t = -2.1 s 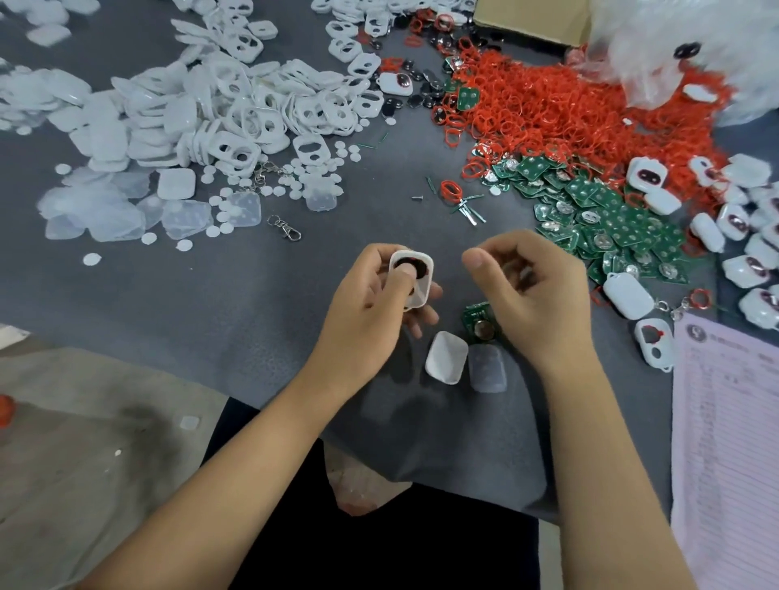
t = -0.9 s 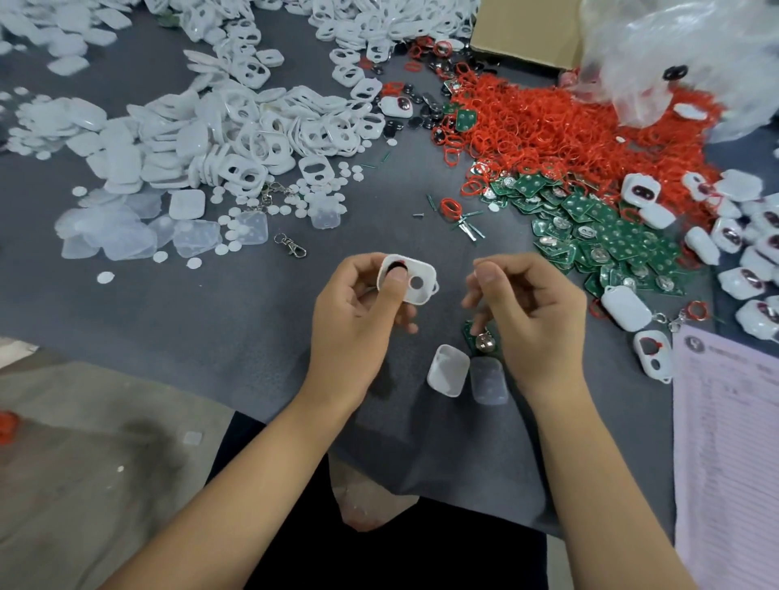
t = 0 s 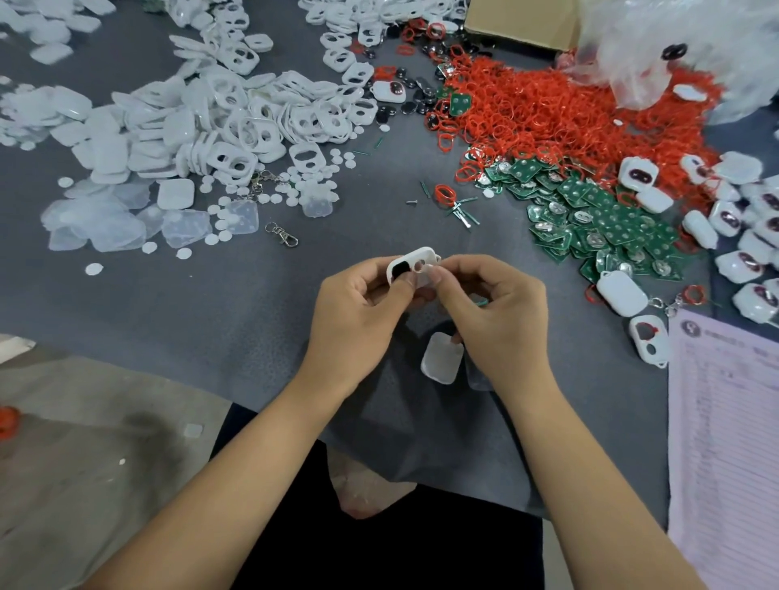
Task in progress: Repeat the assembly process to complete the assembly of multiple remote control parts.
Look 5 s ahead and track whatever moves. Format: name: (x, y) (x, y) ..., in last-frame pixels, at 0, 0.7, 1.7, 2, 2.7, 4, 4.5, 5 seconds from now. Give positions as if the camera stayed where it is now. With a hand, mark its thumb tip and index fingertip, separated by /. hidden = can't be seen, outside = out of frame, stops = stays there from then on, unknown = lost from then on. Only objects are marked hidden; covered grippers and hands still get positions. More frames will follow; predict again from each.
white remote front shell with dark button: (413, 266) (418, 271) (417, 280) (417, 284) (423, 286) (407, 278) stops
translucent silicone pad: (476, 375) (476, 375) (476, 375) (476, 375) (476, 375) (476, 375) (492, 366) (498, 306)
green circuit board with coin battery: (474, 324) (474, 324) (474, 324) (474, 324) (478, 317) (502, 321) (507, 324) hidden
left hand: (410, 278)/(420, 263) (419, 278)/(427, 275) (415, 283)/(424, 280) (423, 285)/(430, 284) (428, 288)/(431, 285) (415, 279)/(426, 281) (399, 249)/(431, 274) (380, 240)/(430, 268)
right hand: (437, 270)/(435, 269) (436, 273)/(458, 280) (452, 268)/(446, 258) (541, 287)/(527, 281) (468, 314)/(484, 316) (510, 333)/(509, 327) (485, 371)/(492, 352) (520, 303)/(509, 295)

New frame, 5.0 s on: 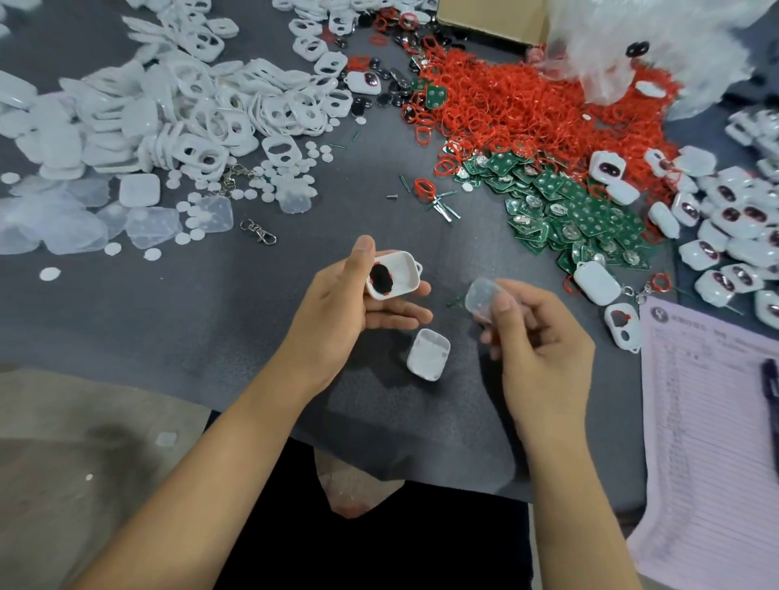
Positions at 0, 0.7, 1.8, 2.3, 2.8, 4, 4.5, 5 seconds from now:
white remote front shell with dark button: (393, 275) (393, 275) (393, 277) (394, 277) (399, 284) (407, 299) (409, 299) (402, 292)
translucent silicone pad: (486, 300) (447, 283) (458, 278) (456, 286) (431, 294) (408, 298) (409, 299) (401, 292)
left hand: (365, 237)/(416, 264) (362, 238)/(412, 263) (362, 239)/(413, 264) (366, 239)/(415, 263) (368, 243)/(421, 275) (386, 252)/(438, 293) (394, 294)/(440, 298) (421, 304)/(422, 299)
right hand: (505, 297)/(495, 289) (466, 278)/(461, 278) (473, 281)/(468, 277) (471, 275)/(464, 286) (447, 286)/(443, 277) (419, 290)/(421, 290) (416, 293)/(431, 286) (491, 275)/(467, 269)

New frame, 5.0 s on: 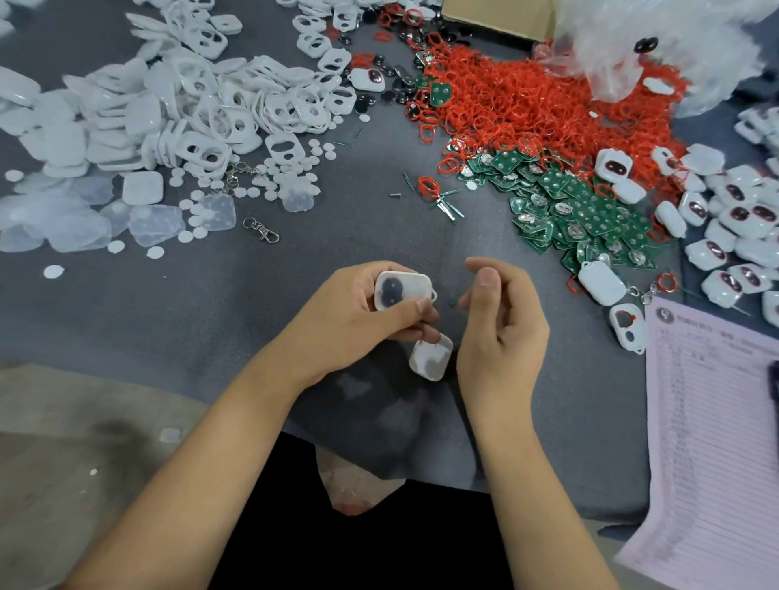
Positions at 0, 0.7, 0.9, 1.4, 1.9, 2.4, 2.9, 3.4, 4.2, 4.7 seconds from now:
white remote front shell with dark button: (404, 291) (403, 293) (404, 286) (410, 283) (409, 283) (417, 289) (421, 296) (416, 291) (409, 284) (410, 283)
green circuit board with coin battery: hidden (496, 318) (496, 321) (471, 274) (431, 287) (420, 289) (422, 296) (419, 292) (412, 284) (413, 284)
left hand: (423, 303)/(425, 298) (417, 281)/(426, 299) (408, 259)/(426, 285) (390, 264)/(430, 272) (392, 277)/(431, 267) (389, 281)/(430, 269) (393, 285)/(433, 276) (387, 282)/(427, 275) (381, 280)/(420, 269) (380, 278)/(418, 267)
right hand: (495, 274)/(470, 268) (494, 317)/(510, 305) (485, 325)/(503, 314) (475, 277)/(486, 263) (462, 277)/(453, 268) (449, 275)/(443, 271) (449, 280)/(445, 277) (451, 280)/(446, 276) (422, 298)/(431, 268) (420, 297)/(430, 267)

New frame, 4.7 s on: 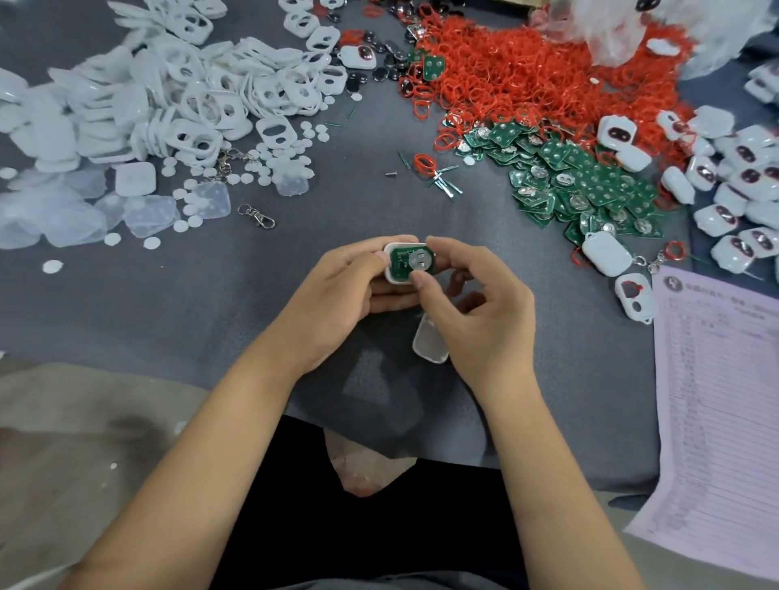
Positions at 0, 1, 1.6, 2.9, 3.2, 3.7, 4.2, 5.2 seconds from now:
green circuit board with coin battery: (411, 263) (407, 264) (407, 264) (408, 268) (403, 267) (397, 263) (397, 268) (397, 261)
left hand: (379, 259)/(416, 246) (387, 262)/(425, 248) (401, 265)/(423, 246) (417, 280)/(430, 261) (406, 262)/(426, 255) (406, 257)/(420, 255) (404, 263)/(423, 262) (401, 242)/(424, 249)
right hand: (419, 275)/(428, 243) (413, 277)/(423, 253) (438, 264)/(436, 243) (432, 270)/(427, 251) (426, 275)/(424, 253) (493, 249)/(472, 245) (481, 251)/(461, 249) (509, 283)/(504, 267)

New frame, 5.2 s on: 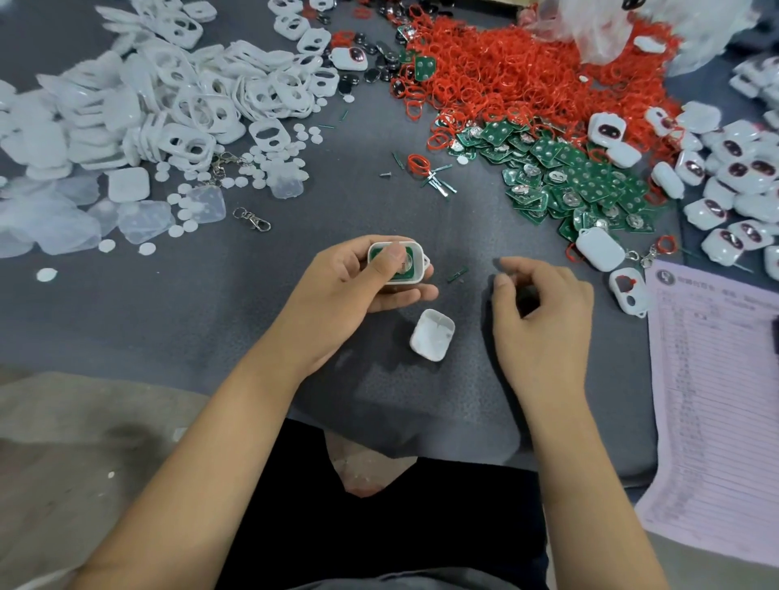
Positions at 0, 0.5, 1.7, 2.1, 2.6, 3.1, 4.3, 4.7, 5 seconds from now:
white remote front shell with dark button: (397, 262) (409, 274) (403, 266) (396, 263) (394, 260) (392, 259) (394, 259) (392, 266) (395, 268)
white remote back cover: (432, 335) (432, 335) (500, 279) (492, 242) (478, 241) (482, 259) (457, 245) (429, 250) (410, 259)
green circuit board with coin battery: (394, 262) (409, 274) (401, 266) (395, 263) (393, 260) (390, 259) (391, 259) (391, 266) (386, 280)
left hand: (398, 242)/(421, 248) (408, 251)/(433, 259) (401, 261)/(424, 253) (389, 254)/(421, 249) (390, 252)/(415, 241) (403, 260)/(414, 243) (395, 256)/(414, 246) (374, 233)/(416, 243) (370, 233)/(421, 248)
right hand: (506, 280)/(500, 265) (481, 284)/(474, 272) (507, 283)/(525, 258) (500, 242)/(494, 247) (470, 245)/(475, 236) (481, 253)/(476, 236) (460, 242)/(456, 225) (429, 263)/(444, 232) (407, 275)/(429, 243)

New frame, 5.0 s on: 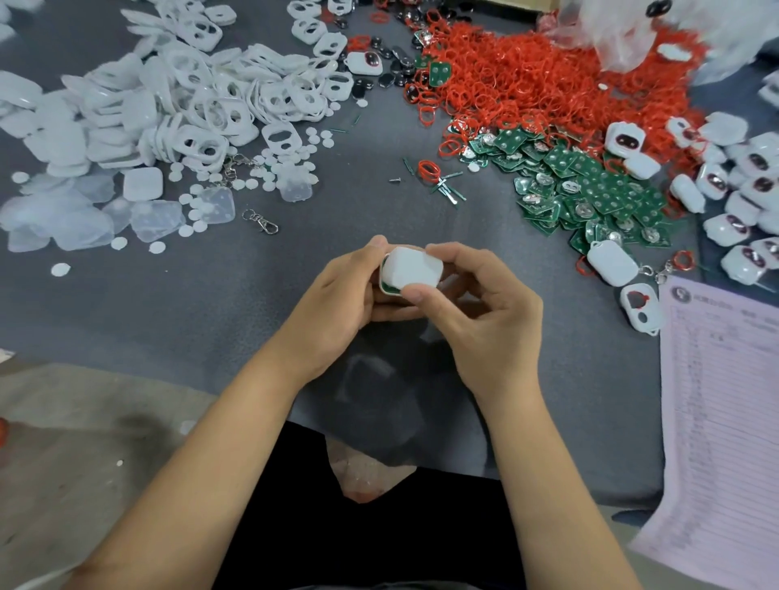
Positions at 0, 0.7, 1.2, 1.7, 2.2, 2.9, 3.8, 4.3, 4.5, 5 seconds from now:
white remote front shell with dark button: (399, 275) (402, 278) (400, 278) (406, 280) (419, 280) (437, 283) (428, 277) (430, 275) (431, 269) (431, 275)
white remote back cover: (411, 269) (402, 273) (400, 273) (406, 275) (419, 275) (440, 280) (430, 270) (429, 265) (431, 260) (436, 262)
left hand: (375, 240)/(426, 256) (369, 237)/(423, 259) (376, 241)/(422, 255) (395, 256)/(422, 258) (413, 263)/(423, 261) (429, 276)/(430, 272) (438, 299)/(444, 251) (415, 282)/(421, 252) (415, 276)/(418, 247) (419, 284)/(425, 253)
right hand: (409, 284)/(432, 252) (406, 284)/(419, 250) (407, 282)/(416, 250) (431, 261)/(426, 252) (443, 260)/(431, 264) (456, 259)/(448, 255) (444, 256)/(437, 265) (445, 254)/(438, 251) (440, 273)/(438, 247) (465, 263)/(447, 256)

